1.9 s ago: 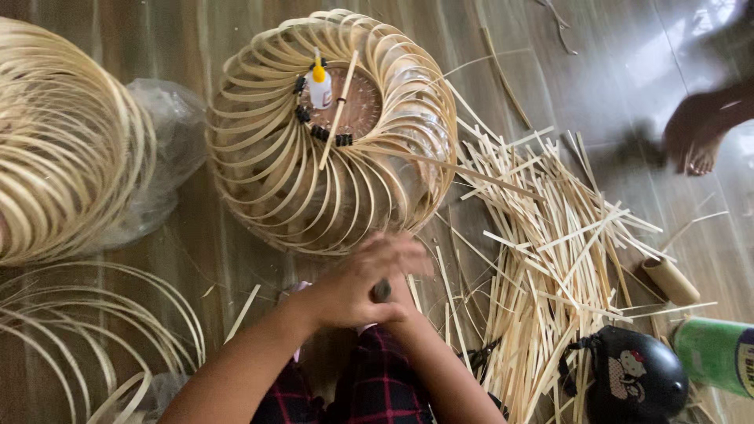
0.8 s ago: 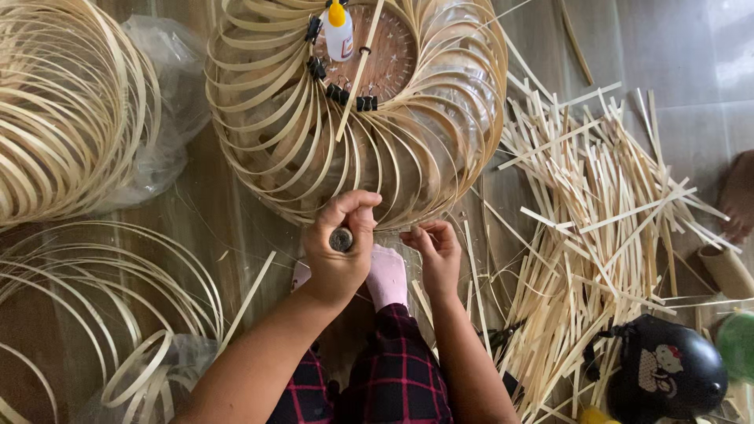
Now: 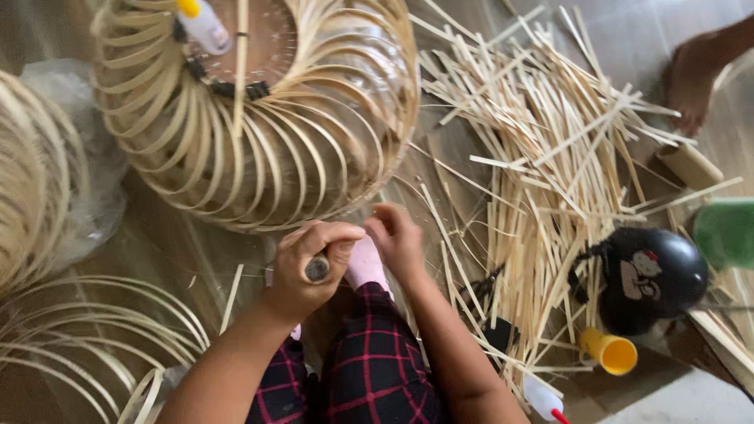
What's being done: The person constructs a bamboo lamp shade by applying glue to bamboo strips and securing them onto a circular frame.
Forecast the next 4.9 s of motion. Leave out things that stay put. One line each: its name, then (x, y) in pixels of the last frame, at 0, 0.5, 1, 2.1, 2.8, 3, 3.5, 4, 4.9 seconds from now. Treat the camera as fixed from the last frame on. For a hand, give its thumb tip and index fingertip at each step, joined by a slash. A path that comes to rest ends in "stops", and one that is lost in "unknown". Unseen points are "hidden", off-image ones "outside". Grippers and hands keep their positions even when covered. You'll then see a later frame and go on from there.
knife with wooden handle: (317, 269) (436, 227) (443, 243) (439, 237) stops
left hand: (355, 237)/(357, 227) (336, 260)/(337, 235) (331, 264)/(336, 228) (322, 268)/(337, 224) (321, 272)/(337, 225) (321, 271)/(336, 225) (319, 269)/(336, 223) (320, 269)/(338, 222) (331, 267)/(345, 225)
right hand: (364, 225)/(370, 209) (434, 213)/(429, 213) (437, 235)/(436, 236) (503, 358)/(510, 357) (472, 349)/(510, 362) (472, 355)/(511, 364) (443, 390)/(446, 371) (453, 400)/(471, 366) (450, 310)/(454, 299)

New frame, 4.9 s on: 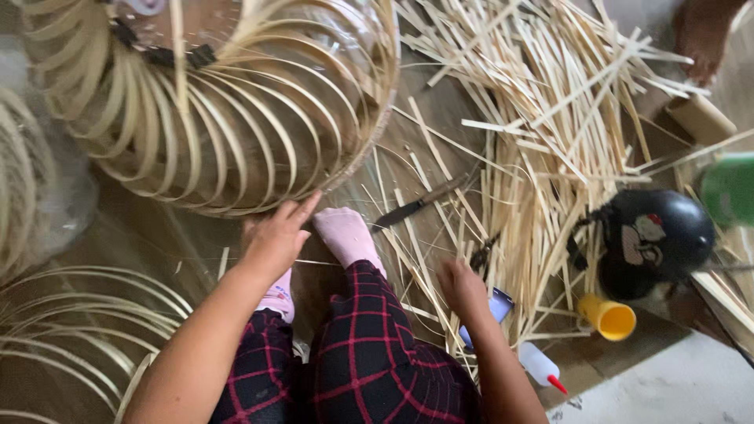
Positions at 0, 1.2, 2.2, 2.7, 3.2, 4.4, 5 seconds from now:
left hand: (306, 238)/(316, 193) (300, 215)/(325, 183) (285, 230)/(303, 196) (273, 236)/(290, 203) (269, 233)/(285, 199) (261, 232)/(262, 194) (254, 229)/(250, 193)
right hand: (438, 275)/(442, 264) (346, 171)/(347, 177) (329, 196)/(321, 185) (316, 210)/(305, 194) (313, 216)/(297, 198) (301, 215)/(275, 199) (286, 220)/(250, 200)

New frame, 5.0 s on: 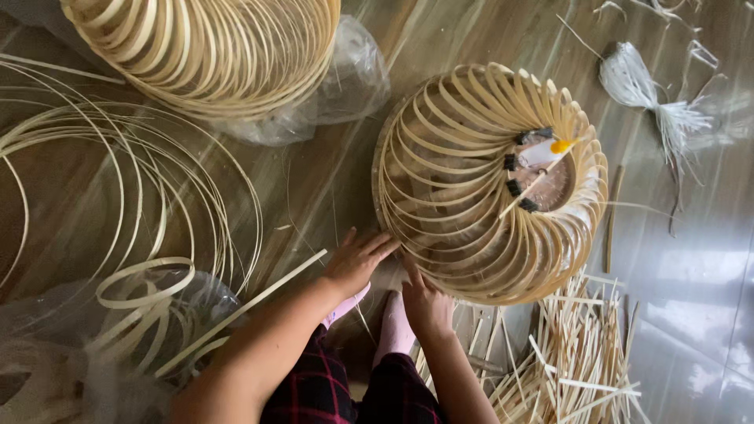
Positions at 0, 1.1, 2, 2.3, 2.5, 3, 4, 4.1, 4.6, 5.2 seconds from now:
left hand: (368, 262)/(395, 243) (373, 244)/(388, 213) (370, 215)/(369, 205) (393, 275)/(392, 260) (398, 297)/(399, 291) (405, 286)/(424, 273) (392, 283)/(414, 265) (395, 280)/(414, 263) (387, 281)/(415, 261) (383, 264)/(399, 240)
right hand: (406, 287)/(407, 256) (385, 268)/(395, 227) (436, 335)/(450, 314) (505, 320)/(514, 303) (516, 328)/(533, 320) (446, 307)/(456, 289) (432, 290)/(433, 281) (430, 291)/(432, 281) (420, 291)/(424, 275) (409, 284)/(418, 260)

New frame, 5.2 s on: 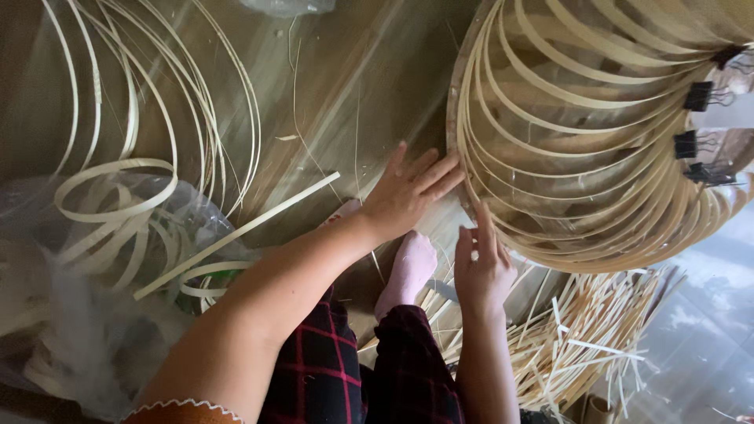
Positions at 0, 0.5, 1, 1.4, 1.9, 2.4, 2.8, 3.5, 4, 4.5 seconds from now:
bamboo lamp shade on circular frame: (619, 130) (619, 130) (619, 130) (619, 130) (619, 130) (619, 130) (619, 130) (578, 139) (586, 140) (583, 132)
glue bottle with yellow cap: (730, 112) (730, 112) (730, 112) (730, 112) (730, 112) (730, 112) (730, 112) (728, 128) outside (517, 328)
left hand: (432, 195)/(463, 170) (428, 188)/(458, 159) (433, 186)/(459, 137) (423, 176)/(458, 128) (425, 158)/(453, 112) (425, 136)/(459, 99) (427, 93)/(464, 55) (446, 90)/(437, 76) (432, 129)/(423, 109) (452, 126)/(449, 103)
right hand: (465, 227)/(485, 202) (448, 214)/(476, 176) (438, 202)/(470, 164) (441, 193)/(472, 151) (434, 186)/(469, 140) (425, 179)/(466, 126) (426, 152)/(473, 97) (678, 142)/outside outside (503, 324)/(510, 312)

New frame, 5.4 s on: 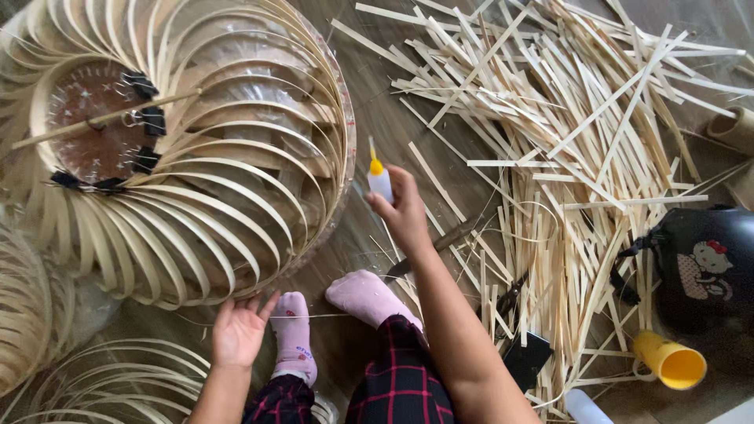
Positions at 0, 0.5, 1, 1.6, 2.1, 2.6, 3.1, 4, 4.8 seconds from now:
bamboo lamp shade on circular frame: (171, 141) (179, 146) (184, 151) (186, 150) (186, 149) (200, 159) (200, 159) (200, 159) (195, 164)
glue bottle with yellow cap: (379, 183) (396, 185) (396, 182) (398, 196) (406, 184) (367, 153) (359, 147) (376, 174) (411, 177)
left hand: (229, 296)/(240, 275) (224, 295)/(233, 274) (225, 294)/(234, 272) (224, 293)/(233, 270) (224, 291)/(241, 271) (343, 271)/(334, 221) (341, 243)/(336, 194) (346, 242)/(342, 197) (317, 262)/(321, 249)
right hand: (369, 192)/(384, 167) (382, 189)/(395, 175) (382, 183)/(394, 175) (384, 198)/(394, 189) (397, 193)/(398, 181) (347, 162)/(362, 149) (344, 156)/(357, 144) (355, 185)/(360, 174) (393, 186)/(406, 169)

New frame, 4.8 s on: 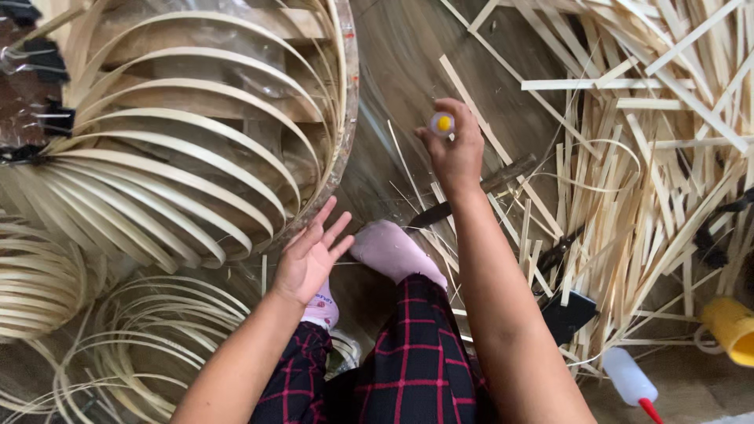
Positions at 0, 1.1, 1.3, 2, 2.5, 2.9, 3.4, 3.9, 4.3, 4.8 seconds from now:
bamboo lamp shade on circular frame: (153, 118) (132, 168) stops
knife with wooden handle: (481, 191) (466, 204) (497, 218) (291, 284) (198, 350) (185, 325) (186, 312) (223, 296) (322, 224) (299, 173)
glue bottle with yellow cap: (442, 124) (423, 139) stops
left hand: (318, 231)/(328, 210) (250, 266)/(260, 253) (257, 266)/(267, 251) (245, 372)/(237, 323) (201, 413)/(144, 407) (199, 385)/(143, 391) (196, 389)/(204, 376) (225, 285)/(225, 280) (169, 278)/(110, 252) (153, 287)/(137, 255)
right hand: (420, 132)/(440, 108) (441, 221)/(433, 202) (456, 220)/(456, 214) (340, 239)/(337, 231) (328, 254)/(324, 256) (324, 254)/(321, 252) (318, 264)/(318, 254) (243, 227)/(239, 206) (288, 228)/(290, 213) (276, 202)/(275, 200)

